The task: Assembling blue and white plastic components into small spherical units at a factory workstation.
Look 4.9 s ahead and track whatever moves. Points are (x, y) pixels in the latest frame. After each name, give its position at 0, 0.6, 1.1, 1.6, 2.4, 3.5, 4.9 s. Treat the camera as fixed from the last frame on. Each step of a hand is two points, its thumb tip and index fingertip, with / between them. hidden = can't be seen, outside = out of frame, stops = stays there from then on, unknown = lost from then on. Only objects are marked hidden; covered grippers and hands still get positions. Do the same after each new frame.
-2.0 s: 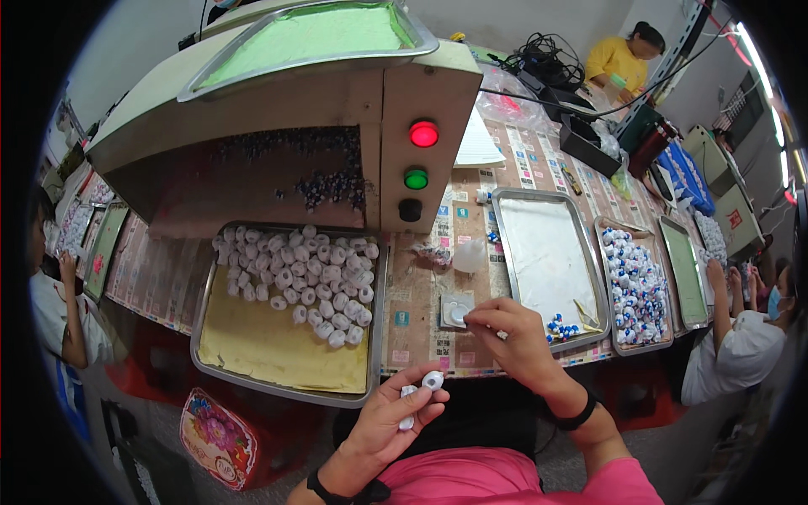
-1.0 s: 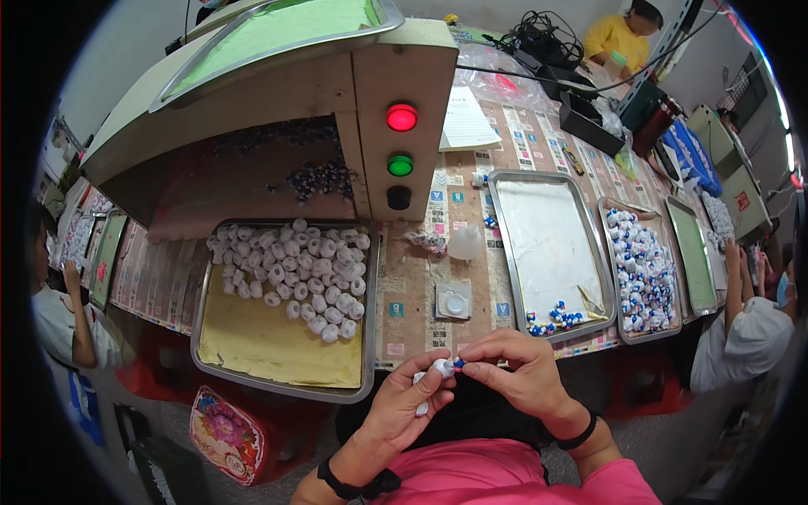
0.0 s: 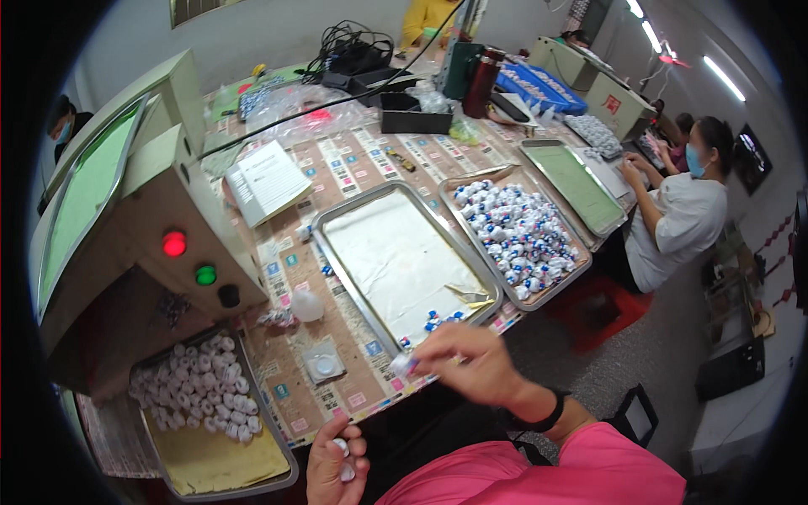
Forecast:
white plastic shell: (340, 447) (350, 447) (352, 451) (344, 430) (339, 439) (364, 428) hidden
small blue plastic part: hidden hidden hidden (376, 362) (336, 360) (371, 426) hidden
white plastic shell: (347, 472) (352, 480) (353, 483) (345, 473) (343, 480) hidden (353, 451)
left hand: (332, 443)/(341, 418) (334, 439)/(355, 429) (339, 450)/(350, 426) (329, 436)/(336, 415) (330, 447)/(332, 427) (367, 439)/(357, 421) (355, 456)/(344, 437)
right hand: (424, 367)/(418, 358) (515, 275)/(513, 264) (428, 311)/(429, 307) (382, 363)/(374, 355) (347, 356)/(337, 353) (380, 427)/(374, 419) (467, 313)/(464, 304)

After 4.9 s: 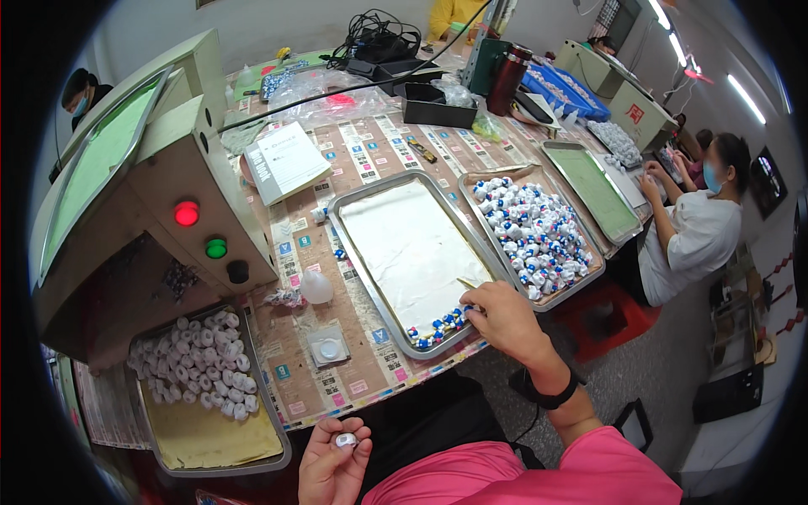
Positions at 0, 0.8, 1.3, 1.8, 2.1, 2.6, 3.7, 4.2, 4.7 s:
white plastic shell: (346, 441) (348, 438) (346, 430) (334, 421) (337, 425) (335, 424) (359, 412) (474, 300) hidden
small blue plastic part: (468, 308) (439, 289) (419, 309) (374, 344) (342, 348) (335, 348) (365, 414) (483, 300) hidden
left hand: (348, 446)/(339, 425) (335, 434)/(343, 417) (329, 429)/(339, 414) (322, 429)/(327, 403) (329, 434)/(331, 409) (328, 432)/(330, 411) (361, 422)/(355, 404) (306, 447)/(288, 417) (231, 436)/(193, 408)
right hand: (471, 309)/(469, 299) (443, 297)/(437, 282) (424, 314)/(415, 301) (380, 345)/(371, 334) (354, 350)/(344, 342) (348, 348)/(341, 341) (378, 416)/(365, 407) (491, 304)/(490, 295) (568, 259)/(570, 250)

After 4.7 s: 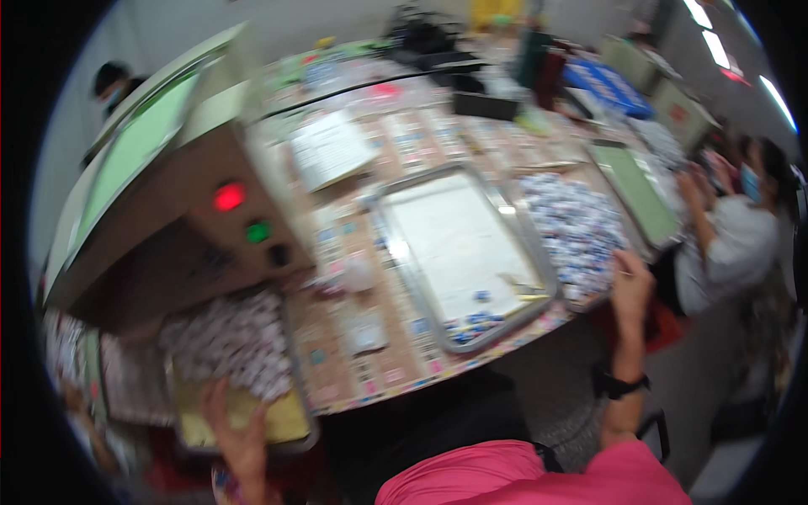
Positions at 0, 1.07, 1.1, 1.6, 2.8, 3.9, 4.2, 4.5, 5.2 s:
white plastic shell: hidden (242, 384) (238, 384) (235, 392) (364, 415) (386, 403) (392, 410) (404, 408) (593, 231)
small blue plastic part: hidden hidden hidden (477, 316) (381, 329) (390, 402) (399, 408) (412, 403) hidden
white plastic shell: hidden hidden hidden (244, 419) (364, 438) (367, 416) (370, 420) (382, 417) (378, 433)
white plastic shell: hidden hidden hidden (257, 420) (367, 449) (360, 425) (362, 428) (372, 425) (371, 448)
left hand: (261, 413)/(225, 383) (253, 391)/(247, 377) (248, 390)/(243, 377) (227, 399)/(235, 374) (343, 417)/(373, 405) (377, 410)/(385, 388) (387, 418)/(392, 397) (400, 413)/(407, 396) (371, 427)/(380, 409)
right hand: (616, 263)/(618, 254) (506, 312)/(501, 302) (504, 313)/(497, 303) (462, 316)/(457, 306) (391, 332)/(384, 324) (405, 407)/(392, 393) (411, 412)/(399, 402) (423, 408)/(412, 398) (589, 237)/(594, 224)

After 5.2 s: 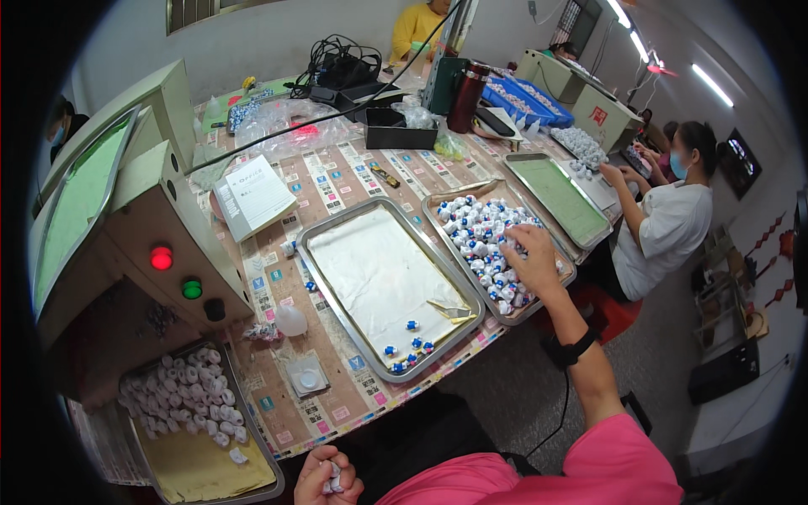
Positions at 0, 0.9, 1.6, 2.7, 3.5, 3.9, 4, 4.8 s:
white plastic shell: (335, 471) (326, 493) (319, 504) (337, 500) (331, 501) (330, 502) (333, 500) (333, 468)
white plastic shell: (332, 486) outside outside outside outside outside outside (316, 484)
translucent glue bottle: (290, 319) (290, 319) (319, 327) (322, 362) (317, 335) (293, 308) stops
left hand: (327, 466)/(330, 448) (321, 491)/(325, 486) (307, 502)/(318, 490) (326, 498)/(337, 485) (317, 497)/(329, 487) (314, 499)/(326, 489) (318, 497)/(330, 487) (328, 471)/(325, 456)
right hand: (506, 249)/(510, 235) (333, 339)/(324, 303) (327, 341)/(317, 314) (353, 350)/(331, 342) (334, 338)/(317, 319) (302, 316)/(297, 295) (307, 312)/(302, 283) (399, 338)/(393, 331)

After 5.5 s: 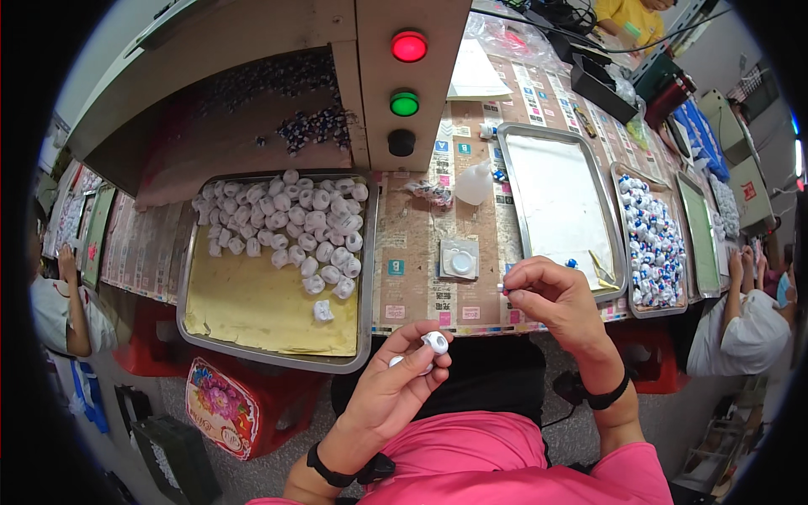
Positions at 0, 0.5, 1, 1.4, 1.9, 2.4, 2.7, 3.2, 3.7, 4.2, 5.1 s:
white plastic shell: (436, 342) (437, 347) (436, 347) (442, 331) (446, 336) (446, 349) (596, 271) hidden hidden hidden hidden
white plastic shell: (396, 362) (397, 366) (398, 367) (404, 353) (407, 356) (407, 366) (422, 367) (433, 367) (432, 372) (437, 343) (428, 343)
small blue plastic part: (501, 288) (466, 266) (465, 268) (467, 301) (458, 339) (462, 355) (602, 271) hidden hidden hidden hidden
small blue plastic part: hidden hidden hidden (568, 263) (568, 263) (568, 263) (568, 263) (568, 263) (566, 266) (518, 293) (459, 264)
left hand: (423, 349)/(429, 327) (426, 355)/(435, 328) (425, 356)/(437, 330) (434, 340)/(440, 316) (438, 346)/(442, 322) (442, 359)/(441, 336) (419, 363)/(423, 341) (428, 360)/(446, 352) (424, 364)/(439, 346) (417, 342)/(433, 318) (418, 348)/(431, 326)
right hand: (512, 295)/(508, 280) (477, 272)/(474, 262) (475, 274)/(472, 263) (480, 311)/(477, 296) (473, 345)/(468, 328) (478, 360)/(476, 351) (610, 283)/(612, 274) (655, 267)/(658, 260) (564, 271)/(564, 262) (522, 299)/(516, 283) (473, 270)/(468, 260)

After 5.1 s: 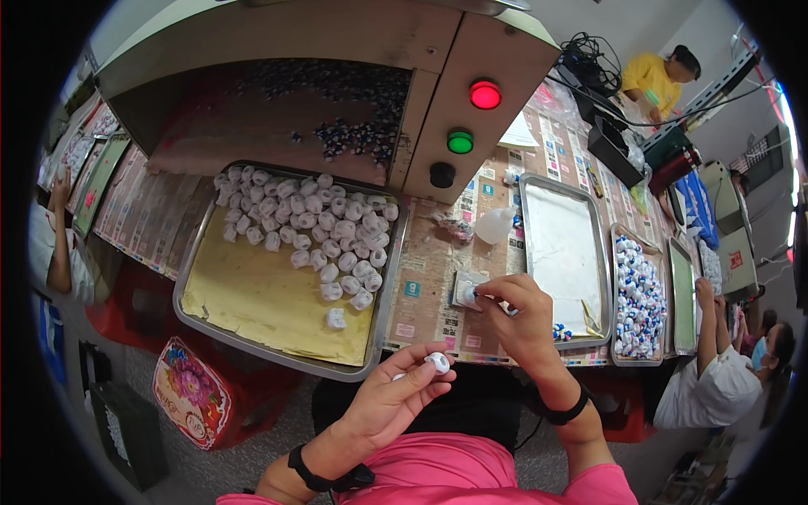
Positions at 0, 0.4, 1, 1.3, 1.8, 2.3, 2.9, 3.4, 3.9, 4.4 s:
white plastic shell: (438, 362) (448, 354) (453, 365) (460, 366) (597, 309) hidden hidden hidden hidden hidden
white plastic shell: (399, 377) (409, 372) (419, 379) (426, 380) (427, 396) (453, 389) (439, 397) (446, 376) (435, 366) (435, 366)
small blue plastic part: (476, 294) (472, 341) (469, 365) (476, 367) (609, 312) hidden hidden hidden hidden hidden
small blue plastic part: hidden hidden hidden hidden hidden hidden (550, 328) (548, 324) (479, 299) (478, 300)
left hand: (429, 366)/(441, 347) (440, 360)/(449, 340) (455, 374)/(459, 353) (463, 373)/(464, 353) (430, 374)/(451, 368) (449, 391)/(460, 363) (425, 384)/(444, 381) (437, 377)/(445, 359) (424, 368)/(430, 351) (427, 367)/(434, 350)
right hand: (485, 302)/(483, 292) (481, 350)/(481, 336) (477, 372)/(475, 360) (478, 374)/(480, 365) (605, 323)/(610, 317) (657, 312)/(660, 308) (558, 336)/(560, 325) (554, 330)/(550, 318) (489, 307)/(489, 296) (487, 311)/(490, 303)

